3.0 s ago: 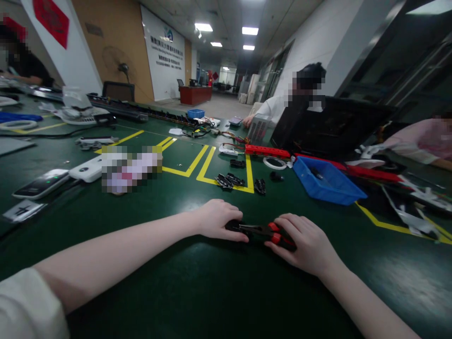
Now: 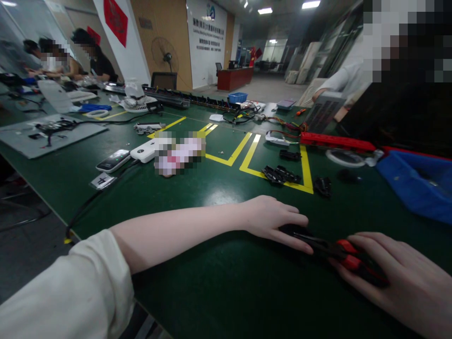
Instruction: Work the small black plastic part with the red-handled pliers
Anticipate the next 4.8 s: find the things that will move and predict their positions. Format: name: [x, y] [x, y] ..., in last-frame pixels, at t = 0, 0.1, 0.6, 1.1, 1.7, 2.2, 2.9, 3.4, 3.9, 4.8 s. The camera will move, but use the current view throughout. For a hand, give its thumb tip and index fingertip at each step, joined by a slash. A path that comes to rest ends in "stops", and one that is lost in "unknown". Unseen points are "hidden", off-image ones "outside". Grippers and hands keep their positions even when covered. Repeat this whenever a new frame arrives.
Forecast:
red-handled needle-nose pliers: [338, 254] [340, 255] [337, 253] [336, 252] [350, 257] [339, 256] [348, 260] [356, 259] [352, 258] [351, 253]
left hand: [310, 255]/[297, 234] [311, 255]/[297, 234] [310, 258]/[304, 233] [306, 256]/[306, 233] [299, 250]/[301, 237] [303, 253]/[296, 242] [301, 251]/[311, 248] [302, 249]/[314, 247] [298, 245]/[315, 247] [304, 244]/[309, 243]
right hand: [343, 263]/[345, 245] [343, 262]/[346, 245] [342, 260]/[342, 240] [340, 261]/[341, 241] [354, 264]/[362, 243] [346, 267]/[353, 247] [351, 272]/[360, 254] [360, 270]/[367, 253] [356, 269]/[363, 254] [354, 263]/[363, 243]

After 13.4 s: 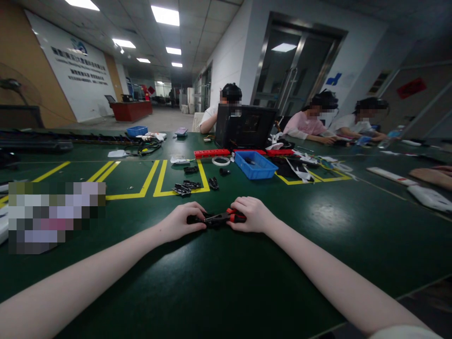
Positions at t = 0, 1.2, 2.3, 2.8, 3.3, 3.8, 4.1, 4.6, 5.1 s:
red-handled needle-nose pliers: [227, 217] [224, 213] [225, 212] [225, 209] [228, 204] [226, 211] [225, 213] [223, 217] [223, 217]
left hand: [205, 225]/[205, 224] [205, 218]/[206, 217] [204, 220]/[204, 221] [205, 225]/[204, 221] [205, 227]/[207, 212] [205, 226]/[205, 216] stops
right hand: [229, 222]/[232, 212] [228, 217]/[228, 204] [232, 214]/[230, 204] [225, 217]/[230, 201] [226, 213]/[231, 198] [225, 218]/[230, 202] [224, 221]/[229, 204] [223, 225]/[226, 207] [223, 225]/[226, 209]

